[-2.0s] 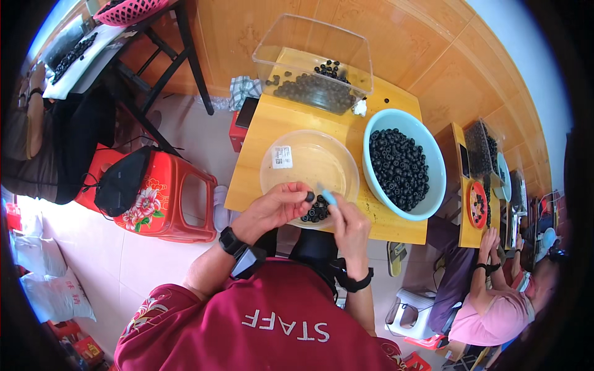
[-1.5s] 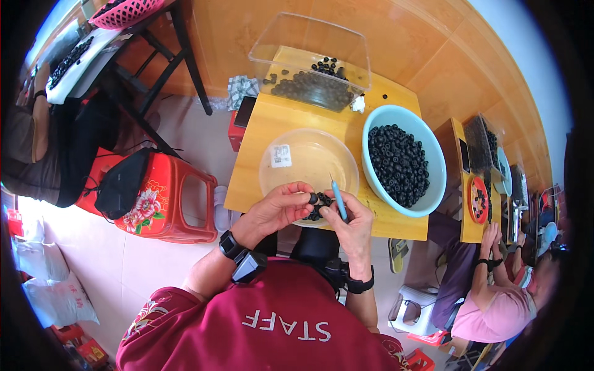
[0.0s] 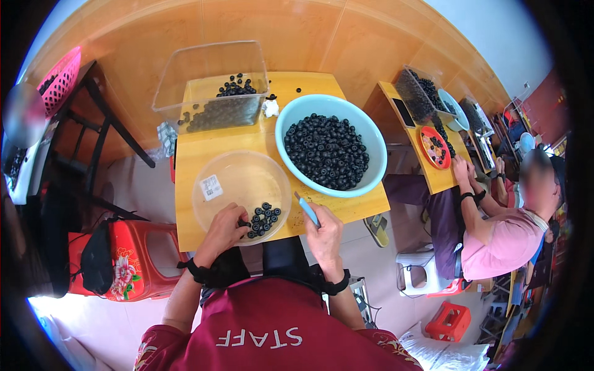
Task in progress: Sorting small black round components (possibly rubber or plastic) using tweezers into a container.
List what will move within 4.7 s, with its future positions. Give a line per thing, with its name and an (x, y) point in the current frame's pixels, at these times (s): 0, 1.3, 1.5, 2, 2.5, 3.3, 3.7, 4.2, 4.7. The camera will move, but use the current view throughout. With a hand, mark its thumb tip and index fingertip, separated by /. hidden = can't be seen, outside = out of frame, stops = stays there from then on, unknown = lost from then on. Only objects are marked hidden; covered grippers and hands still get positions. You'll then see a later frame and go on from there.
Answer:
blue-handled metal tool: (308, 211) (260, 226) (259, 225) (258, 223) (269, 214) (284, 225) (356, 174) (365, 173) (364, 174)
left hand: (247, 230)/(243, 221) (238, 218)/(243, 207) (238, 219)/(241, 210) (236, 219)/(236, 214) (236, 222)/(236, 216) (268, 232)/(268, 227) (238, 227)/(235, 216) (241, 232)/(240, 223) (246, 225)/(245, 217)
right hand: (307, 213)/(308, 206) (264, 230)/(262, 220) (264, 229)/(262, 219) (265, 226)/(262, 217) (257, 230)/(257, 213) (278, 234)/(275, 226) (346, 181)/(347, 175) (355, 174)/(354, 174) (356, 176)/(357, 175)

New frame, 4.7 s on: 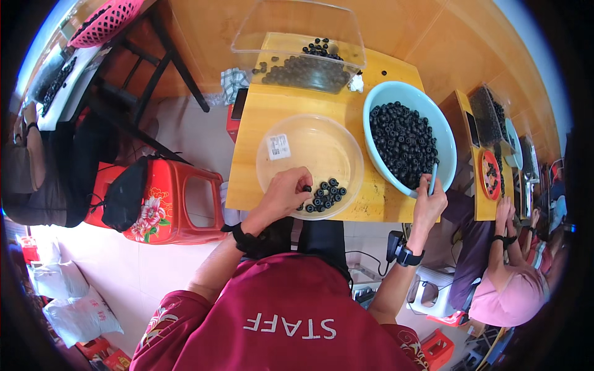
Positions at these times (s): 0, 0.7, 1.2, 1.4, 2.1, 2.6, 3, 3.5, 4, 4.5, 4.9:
blue-handled metal tool: (433, 178) (335, 200) (333, 202) (333, 203) (344, 200) (404, 159) (426, 159) (375, 190) (334, 206) (328, 207) (329, 207)
small black ring: (307, 188) (315, 190) (318, 192) (318, 192) (325, 200) hidden hidden hidden hidden hidden hidden
left hand: (305, 195)/(306, 187) (310, 192)/(312, 182) (311, 194)/(312, 184) (310, 194)/(310, 185) (319, 200)/(319, 192) (303, 198)/(305, 188) (301, 208)/(304, 198) (306, 204)/(307, 195) (302, 187)/(310, 181) stops
right hand: (425, 178)/(425, 177) (340, 208)/(340, 192) unknown

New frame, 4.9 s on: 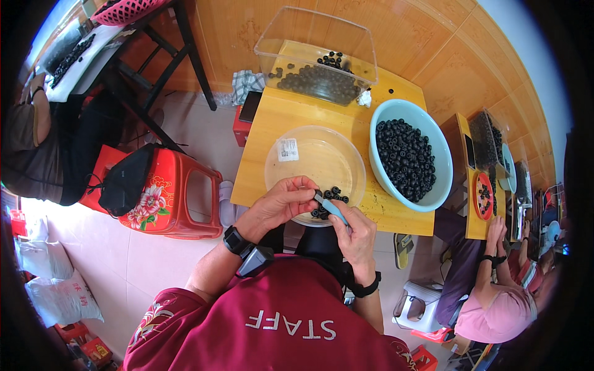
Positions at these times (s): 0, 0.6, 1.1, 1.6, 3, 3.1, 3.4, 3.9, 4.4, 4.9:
blue-handled metal tool: (332, 210) (336, 204) (346, 204) (422, 180) (331, 207) (331, 206) (331, 206) (345, 195) (329, 214) (429, 162)
small black ring: (318, 194) (324, 206) hidden hidden hidden hidden hidden hidden hidden hidden
left hand: (309, 190)/(314, 187) (319, 202)/(318, 196) (318, 208)/(319, 203) (314, 202)/(314, 193) (310, 191)/(314, 184) (310, 191)/(313, 185) (308, 192)/(312, 186) (311, 196)/(312, 190) (317, 217)/(319, 207) (312, 214)/(317, 204)
right hand: (333, 216)/(336, 204) (317, 215)/(323, 197) (341, 212)/(342, 203) (412, 182)/(418, 175) (331, 213)/(333, 203) (333, 212)/(334, 201) (333, 211)/(335, 201) (337, 202)/(340, 190) (322, 221)/(325, 213) (421, 167)/(429, 160)

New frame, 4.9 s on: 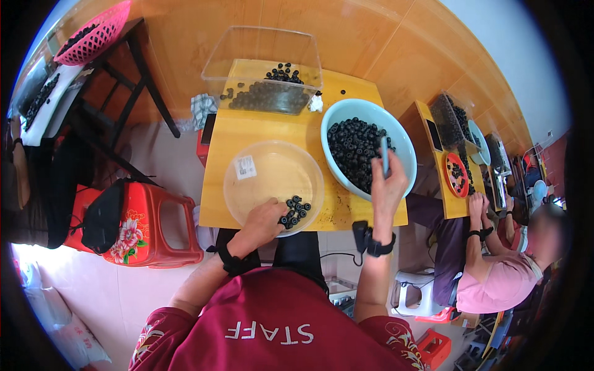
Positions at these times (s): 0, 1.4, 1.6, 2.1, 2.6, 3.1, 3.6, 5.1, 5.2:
blue-handled metal tool: (384, 154) (290, 217) (287, 212) (297, 207) (286, 218) (287, 218) (312, 199) (378, 143) (366, 164)
left hand: (279, 224)/(282, 214) (266, 197)/(280, 194) (269, 199)/(281, 199) (266, 201)/(275, 196) (264, 199)/(272, 196) (263, 200)/(271, 200) (262, 209)/(268, 208) (269, 208)/(268, 204) (272, 210)/(271, 204)
right hand: (377, 160)/(384, 152) (291, 222)/(290, 212) (288, 218)/(287, 211) (295, 214)/(297, 207) (288, 226)/(291, 218) (292, 224)/(293, 213) (311, 205)/(315, 201) (363, 150)/(368, 141) (353, 171)/(354, 166)

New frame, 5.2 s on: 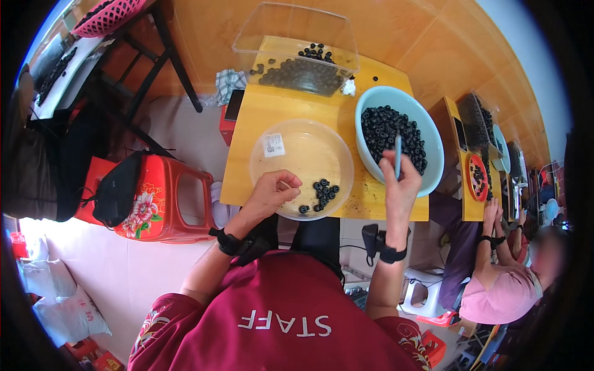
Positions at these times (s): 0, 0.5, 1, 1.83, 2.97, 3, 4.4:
blue-handled metal tool: (398, 155) (362, 189) (357, 194) (321, 197) (321, 183) (320, 183) (385, 181)
small black ring: hidden hidden (314, 174) (305, 181) (305, 190) (303, 191) hidden
left hand: (298, 193)/(297, 187) (313, 188)/(314, 180) (315, 176)/(317, 168) (299, 181)/(303, 173) (300, 190)/(300, 181) (299, 191)/(298, 182) (304, 198)/(310, 190)
right hand: (385, 161)/(386, 155) (351, 195)/(352, 192) (347, 199)/(347, 196) (321, 202)/(323, 196) (305, 196)/(308, 186) (305, 196)/(307, 187) (377, 185)/(379, 181)

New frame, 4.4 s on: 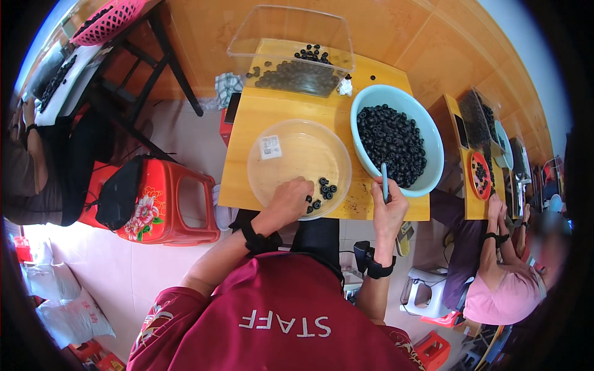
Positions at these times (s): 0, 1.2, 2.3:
blue-handled metal tool: (384, 181) (319, 202) (329, 194)
left hand: (304, 199)/(309, 191) (294, 186)/(298, 178) (295, 193)/(298, 184)
right hand: (376, 185)/(378, 180) (320, 207)/(321, 200) (314, 205)/(317, 188)

